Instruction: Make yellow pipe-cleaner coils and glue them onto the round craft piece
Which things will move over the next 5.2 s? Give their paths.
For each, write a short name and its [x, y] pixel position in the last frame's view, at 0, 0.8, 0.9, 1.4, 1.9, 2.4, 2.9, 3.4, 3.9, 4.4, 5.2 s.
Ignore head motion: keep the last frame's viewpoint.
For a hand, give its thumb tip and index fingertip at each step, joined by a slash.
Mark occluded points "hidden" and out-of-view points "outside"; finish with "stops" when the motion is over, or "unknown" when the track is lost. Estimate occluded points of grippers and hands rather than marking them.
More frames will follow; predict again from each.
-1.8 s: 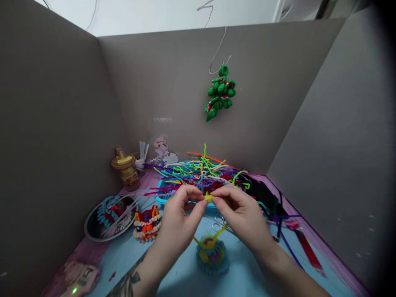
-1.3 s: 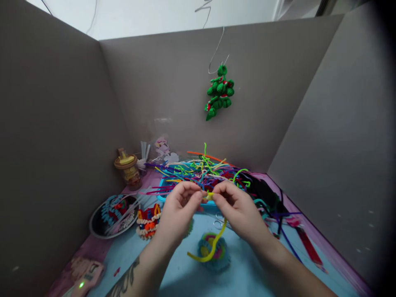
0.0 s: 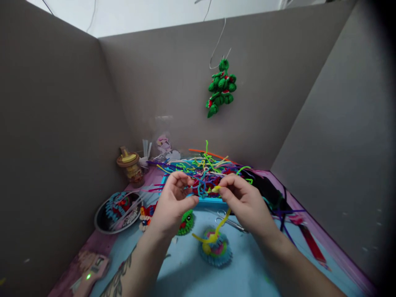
yellow pipe cleaner with coiled end: [222, 223] [221, 228] [224, 233] [218, 235] [197, 232] [198, 229] [204, 219] [196, 237] [198, 235] [199, 235] [202, 233]
left hand: [198, 199]/[188, 182] [205, 201]/[206, 197] [206, 201]/[205, 199] [211, 203]/[209, 199] [211, 198]/[207, 200] [201, 190]/[199, 195] [206, 198]/[203, 199] [208, 201]/[209, 202] [204, 197]/[205, 194] [205, 199]/[209, 198] [204, 203]/[210, 197]
right hand: [219, 187]/[219, 193] [212, 195]/[209, 200] [212, 195]/[209, 199] [208, 200]/[208, 207] [210, 196]/[213, 198] [210, 195]/[211, 204] [215, 198]/[217, 201] [211, 200]/[212, 197] [211, 197]/[210, 196] [211, 196]/[206, 193] [212, 198]/[203, 197]

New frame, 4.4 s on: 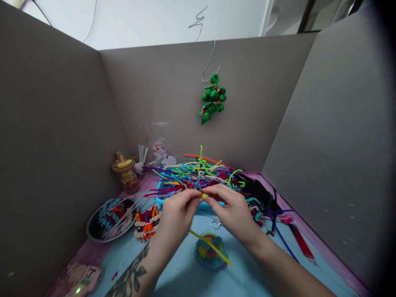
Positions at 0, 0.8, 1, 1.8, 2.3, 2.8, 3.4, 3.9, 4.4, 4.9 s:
yellow pipe cleaner with coiled end: [196, 234] [198, 233] [199, 231] [198, 231] [193, 237] [194, 235] [193, 235] [197, 235] [199, 223] [204, 223]
left hand: [201, 200]/[204, 199] [200, 204]/[205, 198] [201, 202]/[203, 196] [200, 200]/[202, 202] [201, 199]/[200, 209] [204, 200]/[203, 208] [199, 202]/[201, 207] [202, 205]/[202, 210] [199, 199]/[202, 203] [205, 202]/[206, 203]
right hand: [206, 196]/[201, 194] [207, 198]/[198, 198] [208, 197]/[203, 199] [206, 200]/[201, 193] [212, 197]/[206, 195] [212, 200]/[210, 205] [213, 198]/[206, 195] [207, 202]/[206, 208] [210, 195]/[209, 203] [211, 191]/[212, 197]

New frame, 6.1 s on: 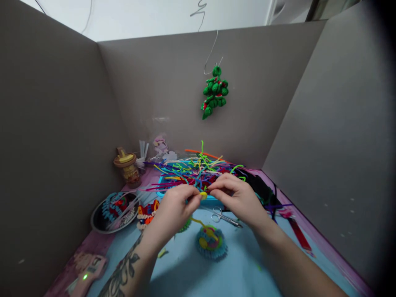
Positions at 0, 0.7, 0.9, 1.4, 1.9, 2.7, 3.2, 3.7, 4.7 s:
yellow pipe cleaner with coiled end: [198, 221] [200, 218] [201, 215] [210, 211] [210, 208] [205, 192] [190, 234] [186, 246] [208, 221]
left hand: [199, 196]/[200, 203] [204, 198]/[205, 204] [205, 195]/[206, 202] [210, 194]/[211, 194] [210, 193]/[209, 195] [205, 201]/[207, 190] [203, 199]/[211, 193] [206, 200]/[211, 199] [210, 196]/[208, 195]
right hand: [211, 190]/[208, 191] [211, 191]/[216, 201] [212, 189]/[218, 198] [216, 184]/[218, 194] [213, 187]/[213, 194] [209, 190]/[212, 199] [208, 197]/[212, 204] [209, 202]/[216, 207] [212, 187]/[215, 195]

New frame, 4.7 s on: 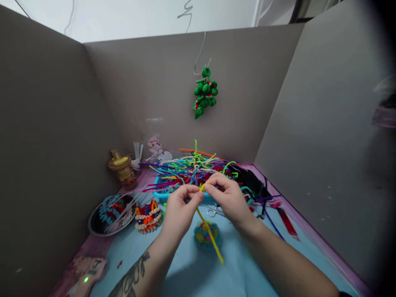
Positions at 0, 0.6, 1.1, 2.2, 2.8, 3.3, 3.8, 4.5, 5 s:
yellow pipe cleaner with coiled end: [202, 217] [199, 210] [201, 208] [205, 207] [200, 204] stops
left hand: [204, 193]/[202, 192] [199, 190]/[200, 192] [199, 193]/[201, 192] [201, 192]/[201, 192] [195, 186]/[192, 189] [196, 193]/[197, 196] [192, 187]/[192, 194] [195, 188]/[196, 193] [194, 189]/[194, 197]
right hand: [205, 185]/[207, 192] [200, 186]/[197, 188] [205, 184]/[203, 187] [201, 184]/[204, 188] [197, 186]/[201, 191] [199, 195]/[203, 199] [198, 191]/[203, 196] [197, 192]/[202, 196] [198, 190]/[200, 191]

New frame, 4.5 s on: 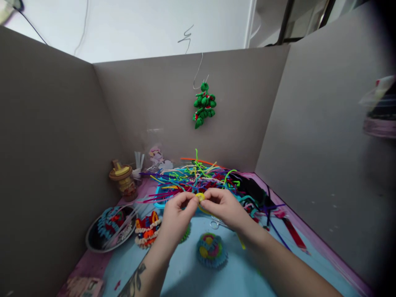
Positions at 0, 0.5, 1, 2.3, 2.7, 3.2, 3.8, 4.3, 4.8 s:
yellow pipe cleaner with coiled end: [204, 210] [203, 213] [203, 214] [203, 214] [204, 219] [205, 216] [202, 214] [197, 213] [168, 202]
left hand: [197, 199]/[199, 204] [197, 199]/[196, 208] [201, 199]/[201, 203] [199, 196]/[198, 203] [203, 201]/[202, 208] [202, 199]/[203, 204] [196, 197]/[197, 204] [190, 193]/[191, 201] [158, 183]/[159, 189]
right hand: [200, 202]/[205, 207] [200, 200]/[203, 201] [202, 196]/[208, 203] [202, 192]/[200, 196] [205, 196]/[208, 204] [205, 193]/[207, 203] [200, 196]/[202, 203] [211, 189]/[207, 186] [217, 221]/[216, 223]

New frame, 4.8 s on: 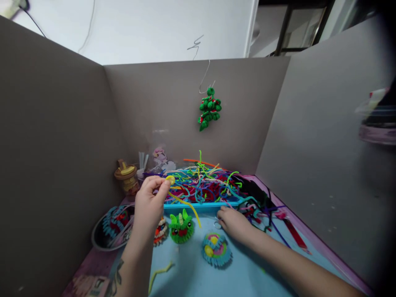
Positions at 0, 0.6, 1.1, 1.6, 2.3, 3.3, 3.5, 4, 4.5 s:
yellow pipe cleaner with coiled end: [179, 199] [176, 202] [177, 204] [182, 205] [186, 206] [204, 226] [216, 234] [223, 275] [231, 288]
small silver scissors: [218, 223] [217, 225] [232, 216] [269, 249] [270, 274] [273, 273] [280, 261] [203, 250] [214, 249]
left hand: [169, 181]/[170, 187] [167, 183]/[168, 188] [168, 183]/[169, 188] [174, 184]/[174, 190] [178, 186]/[178, 190] [198, 199]/[196, 205] [208, 204]/[207, 208] [211, 243]/[215, 241] [225, 259]/[227, 266]
right hand: [221, 220]/[220, 222] [221, 221]/[220, 222] [240, 219]/[237, 218] [276, 252]/[279, 254] [278, 294]/[276, 290] [292, 279]/[292, 287] [278, 263]/[285, 272] [221, 254]/[215, 251] [227, 266]/[218, 256]

